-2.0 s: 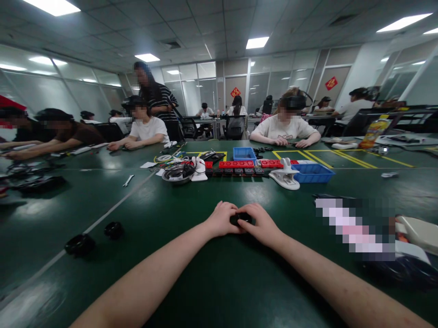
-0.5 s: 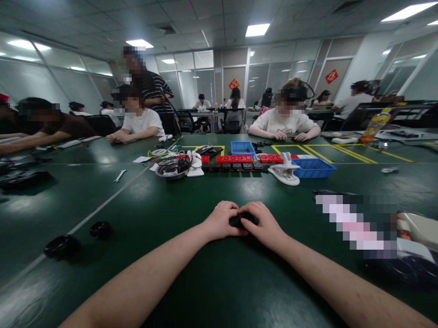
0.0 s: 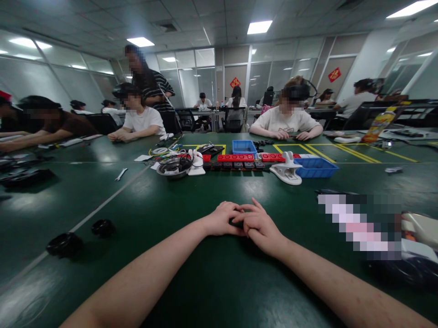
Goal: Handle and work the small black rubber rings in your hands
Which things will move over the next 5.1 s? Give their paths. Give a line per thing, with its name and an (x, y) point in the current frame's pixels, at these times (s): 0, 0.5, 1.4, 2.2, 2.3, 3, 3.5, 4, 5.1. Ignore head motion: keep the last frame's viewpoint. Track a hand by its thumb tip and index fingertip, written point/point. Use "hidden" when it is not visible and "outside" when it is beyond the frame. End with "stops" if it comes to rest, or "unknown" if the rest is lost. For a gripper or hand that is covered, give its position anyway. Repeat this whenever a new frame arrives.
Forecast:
left hand: (244, 236)/(247, 223) (255, 247)/(245, 217) (242, 237)/(245, 226) (253, 242)/(245, 223) (252, 241)/(245, 223) (244, 241)/(247, 228) (248, 246)/(251, 217) (248, 238)/(243, 219) (249, 247)/(245, 219)
right hand: (251, 230)/(248, 237) (240, 222)/(248, 214) (248, 231)/(241, 237) (239, 224)/(248, 220) (239, 224)/(248, 220) (250, 234)/(242, 234) (247, 229)/(241, 220) (242, 226)/(242, 219) (248, 220)/(243, 204)

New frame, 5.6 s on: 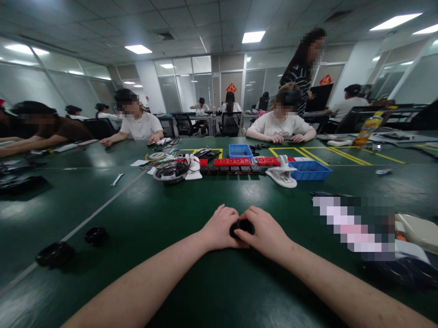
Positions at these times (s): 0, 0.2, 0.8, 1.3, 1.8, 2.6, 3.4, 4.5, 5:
left hand: (247, 248)/(243, 225) (245, 248)/(246, 228) (244, 253)/(250, 223) (250, 252)/(242, 228) (246, 248)/(245, 229) (252, 256)/(247, 224) (241, 249)/(245, 233) (253, 256)/(246, 228) (243, 251)/(245, 234)
right hand: (239, 230)/(241, 225) (243, 234)/(239, 227) (248, 240)/(234, 230) (242, 235)/(241, 227) (245, 237)/(235, 228) (243, 230)/(239, 221) (246, 240)/(229, 237) (240, 234)/(241, 228) (250, 244)/(238, 248)

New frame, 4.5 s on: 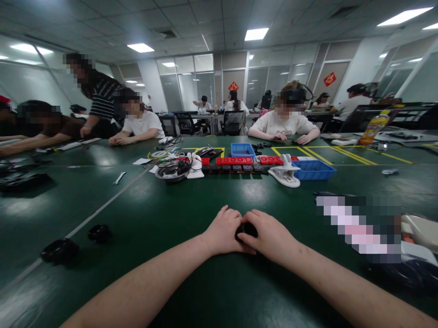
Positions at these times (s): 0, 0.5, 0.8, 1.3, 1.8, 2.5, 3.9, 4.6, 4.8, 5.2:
left hand: (256, 256)/(248, 227) (245, 251)/(247, 234) (244, 252)/(247, 234) (255, 256)/(248, 226) (249, 251)/(247, 231) (244, 246)/(251, 224) (246, 248)/(246, 235) (253, 257)/(245, 224) (253, 248)/(244, 228) (252, 246)/(244, 229)
right hand: (242, 234)/(243, 228) (252, 244)/(240, 248) (250, 242)/(247, 257) (242, 236)/(243, 229) (246, 239)/(240, 231) (250, 239)/(236, 236) (252, 235)/(241, 248) (241, 229)/(242, 222) (241, 231)/(242, 226) (241, 232)/(242, 225)

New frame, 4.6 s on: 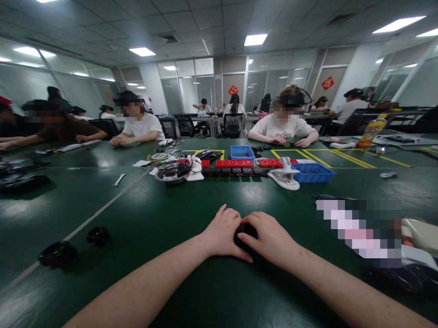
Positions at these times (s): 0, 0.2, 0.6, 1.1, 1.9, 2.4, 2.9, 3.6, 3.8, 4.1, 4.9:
left hand: (253, 261)/(245, 227) (253, 252)/(244, 231) (251, 249)/(244, 232) (247, 255)/(247, 239) (256, 263)/(249, 231) (249, 254)/(248, 236) (242, 249)/(241, 241) (258, 259)/(249, 230) (255, 258)/(249, 231) (251, 257)/(250, 232) (249, 256)/(251, 224)
right hand: (241, 232)/(241, 225) (241, 234)/(242, 229) (241, 235)/(242, 228) (253, 245)/(242, 256) (242, 237)/(246, 232) (246, 243)/(239, 234) (250, 246)/(243, 262) (244, 235)/(248, 232) (244, 235)/(248, 231) (246, 239)/(243, 231) (250, 236)/(240, 234)

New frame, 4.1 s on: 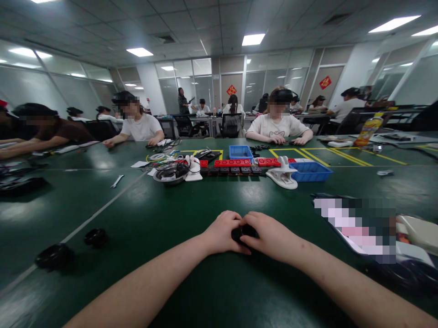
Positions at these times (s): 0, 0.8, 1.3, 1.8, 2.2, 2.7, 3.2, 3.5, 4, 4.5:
left hand: (250, 256)/(248, 231) (247, 255)/(249, 224) (254, 255)/(246, 233) (247, 258)/(251, 238) (241, 255)/(248, 239) (254, 264)/(250, 231) (254, 261)/(251, 233) (250, 257)/(249, 235) (247, 260)/(249, 243) (253, 266)/(253, 228)
right hand: (244, 238)/(241, 230) (247, 235)/(238, 233) (243, 236)/(246, 231) (253, 246)/(237, 239) (245, 247)/(240, 259) (243, 241)/(244, 234) (244, 241)/(244, 234) (246, 243)/(243, 235) (255, 253)/(243, 258) (246, 240)/(242, 231)

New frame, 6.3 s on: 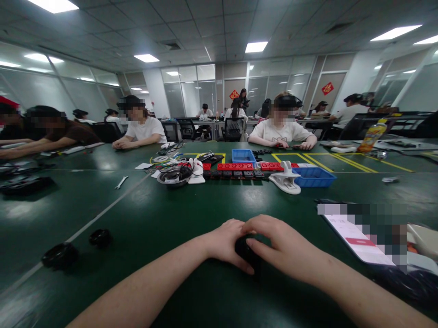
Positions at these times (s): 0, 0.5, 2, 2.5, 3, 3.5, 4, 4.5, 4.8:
left hand: (252, 275)/(259, 236) (264, 274)/(248, 248) (261, 271)/(254, 237) (253, 260)/(252, 238) (244, 257)/(250, 243) (256, 272)/(251, 235) (257, 269)/(253, 238) (251, 268)/(254, 246) (247, 265)/(253, 245)
right hand: (250, 242)/(241, 240) (243, 244)/(251, 243) (247, 245)/(249, 240) (252, 247)/(241, 239) (248, 249)/(242, 262) (247, 243)/(247, 234) (247, 246)/(247, 239) (260, 258)/(244, 265) (255, 258)/(245, 274)

